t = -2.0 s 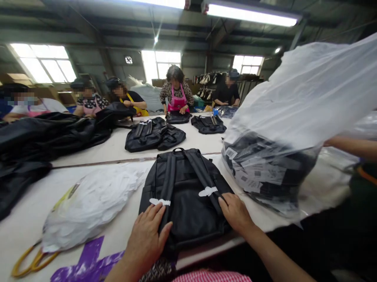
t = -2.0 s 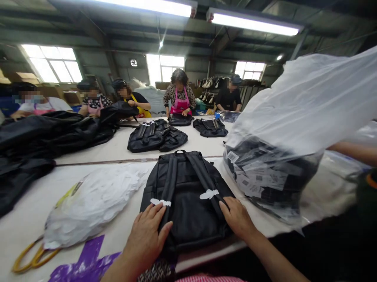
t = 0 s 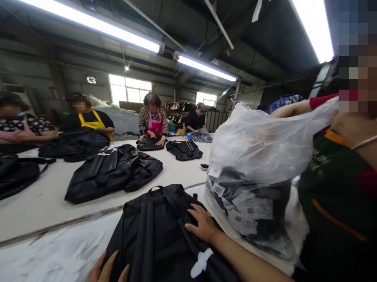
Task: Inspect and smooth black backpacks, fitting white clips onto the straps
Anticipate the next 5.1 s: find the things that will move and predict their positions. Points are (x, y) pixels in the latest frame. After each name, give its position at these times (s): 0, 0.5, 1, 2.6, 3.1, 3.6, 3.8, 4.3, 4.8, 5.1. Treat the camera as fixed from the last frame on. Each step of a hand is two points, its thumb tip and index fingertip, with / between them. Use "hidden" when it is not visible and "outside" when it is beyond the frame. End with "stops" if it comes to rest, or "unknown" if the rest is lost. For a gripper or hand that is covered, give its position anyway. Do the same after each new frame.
black backpack with white strap clips: (165, 241) (165, 241) (165, 241) (165, 241) (167, 246) (169, 250) (174, 234) (174, 196) stops
right hand: (187, 226)/(188, 211) (188, 226)/(189, 210) (189, 224)/(189, 211) (219, 240)/(221, 225) unknown

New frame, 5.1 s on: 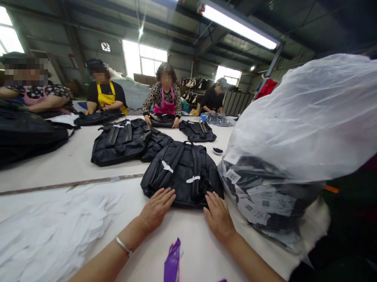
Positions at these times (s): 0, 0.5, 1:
left hand: (166, 203)/(178, 196) (174, 196)/(177, 196) (174, 195)/(176, 197)
right hand: (208, 208)/(205, 194) (196, 212)/(189, 203) (189, 197)/(189, 198)

